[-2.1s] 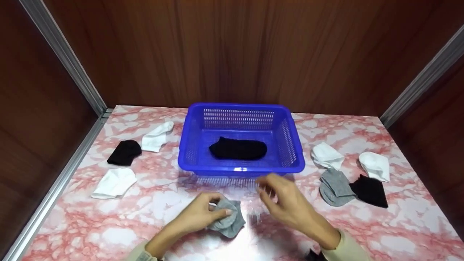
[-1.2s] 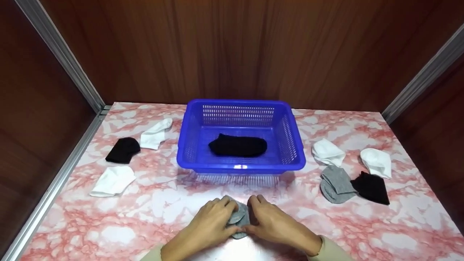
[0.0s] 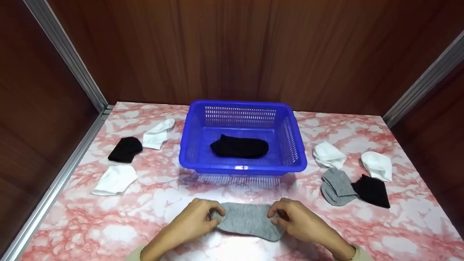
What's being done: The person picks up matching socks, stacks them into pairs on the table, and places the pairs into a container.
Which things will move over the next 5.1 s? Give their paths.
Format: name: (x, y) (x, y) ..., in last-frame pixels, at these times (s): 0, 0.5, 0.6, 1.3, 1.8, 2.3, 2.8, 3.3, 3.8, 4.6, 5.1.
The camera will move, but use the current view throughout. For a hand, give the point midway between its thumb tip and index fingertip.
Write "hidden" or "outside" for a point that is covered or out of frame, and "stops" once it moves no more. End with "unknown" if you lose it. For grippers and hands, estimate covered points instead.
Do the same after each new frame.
gray ankle sock: (338, 186) (338, 186) (338, 186) (338, 186) (338, 186) (338, 186) (338, 186) (328, 185) stops
left hand: (226, 216) (232, 217) (234, 220) (234, 225) (231, 195) (215, 141) (198, 115) stops
right hand: (273, 217) (273, 218) (271, 220) (273, 223) (286, 208) (314, 185) (327, 169) (326, 177) (332, 179) (332, 182) (328, 178)

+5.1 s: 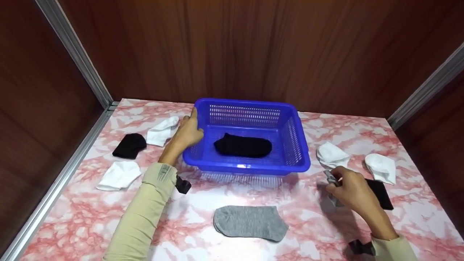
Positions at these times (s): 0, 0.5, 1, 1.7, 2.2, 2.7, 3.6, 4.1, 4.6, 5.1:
gray ankle sock: (333, 186) (316, 195) (277, 210) (255, 220) (257, 217) (253, 222) (254, 221) (254, 215) (253, 202) (251, 218)
left hand: (200, 115) (212, 117) (259, 201) (261, 217) (252, 206) (235, 210) (237, 227) (233, 217) (228, 198) (224, 211)
right hand: (331, 178) (313, 187) (277, 201) (256, 207) (274, 198) (282, 222) (279, 228) (281, 221) (284, 204) (277, 211)

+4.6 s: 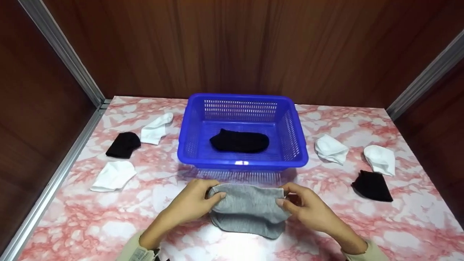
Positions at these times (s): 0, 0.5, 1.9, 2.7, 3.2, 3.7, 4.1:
gray ankle sock: (249, 202) (248, 218) (250, 210) (254, 193) (252, 155) (243, 135) (238, 114)
left hand: (225, 196) (221, 209) (227, 202) (225, 183) (226, 143) (221, 122) (216, 101)
right hand: (282, 201) (276, 208) (281, 205) (288, 187) (287, 153) (274, 129) (267, 112)

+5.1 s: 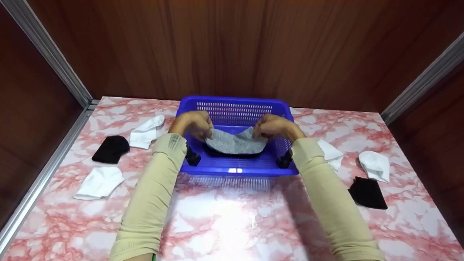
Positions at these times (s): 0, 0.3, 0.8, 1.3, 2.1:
left hand: (215, 134) (213, 136) (212, 138) (210, 139) (214, 116)
right hand: (259, 135) (258, 137) (260, 140) (261, 141) (263, 124)

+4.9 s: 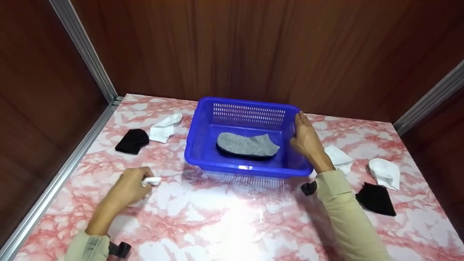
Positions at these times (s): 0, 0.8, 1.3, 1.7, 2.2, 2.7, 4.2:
white ankle sock: (150, 181) (208, 206) (236, 217) (240, 224) (236, 230) (247, 230) (251, 227)
left hand: (156, 182) (220, 190) (243, 202) (245, 205) (233, 217) (231, 226) (227, 228)
right hand: (301, 123) (296, 126) (256, 198) (250, 221) (244, 225) (277, 232) (283, 228)

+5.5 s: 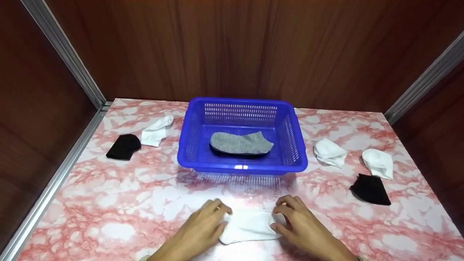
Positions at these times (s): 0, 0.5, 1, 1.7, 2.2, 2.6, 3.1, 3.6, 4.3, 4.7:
white ankle sock: (330, 153) (330, 153) (330, 153) (330, 153) (330, 153) (323, 151) (323, 154) (324, 156) (316, 164) (290, 184)
left hand: (231, 214) (233, 225) (232, 225) (217, 161) (206, 114) (200, 117) (195, 120) (195, 120) (196, 117) (214, 128)
right hand: (275, 218) (275, 225) (274, 225) (317, 173) (328, 148) (328, 145) (328, 149) (329, 148) (323, 154) (299, 172)

